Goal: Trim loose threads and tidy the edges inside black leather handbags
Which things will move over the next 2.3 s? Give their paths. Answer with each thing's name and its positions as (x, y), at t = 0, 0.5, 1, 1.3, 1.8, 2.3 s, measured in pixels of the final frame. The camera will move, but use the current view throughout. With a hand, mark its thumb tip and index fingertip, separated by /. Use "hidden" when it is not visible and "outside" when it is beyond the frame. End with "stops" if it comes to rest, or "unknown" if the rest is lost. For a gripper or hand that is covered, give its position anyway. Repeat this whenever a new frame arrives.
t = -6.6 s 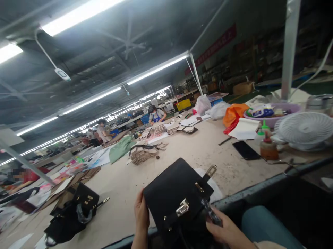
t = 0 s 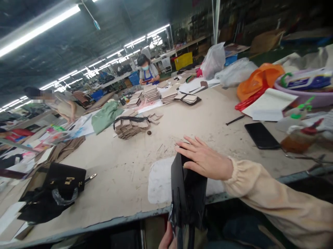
black leather handbag with gold clasp: (188, 187) (190, 164) (191, 158) (190, 165) (187, 159) (179, 158)
right hand: (184, 167)/(174, 150) (187, 158)/(186, 135) (188, 167)/(184, 149) (185, 148)/(185, 149) (179, 166)/(180, 146) (197, 150)/(196, 157)

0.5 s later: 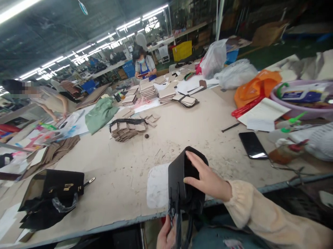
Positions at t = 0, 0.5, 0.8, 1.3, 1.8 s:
black leather handbag with gold clasp: (187, 181) (189, 180) (188, 182) (185, 176) (177, 174)
right hand: (185, 178)/(184, 154) (186, 191)/(183, 167) (184, 168)/(183, 166) (178, 188)/(178, 163) (194, 167)/(193, 170)

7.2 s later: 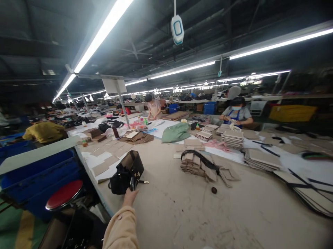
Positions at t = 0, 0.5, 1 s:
black leather handbag with gold clasp: hidden (139, 189) outside

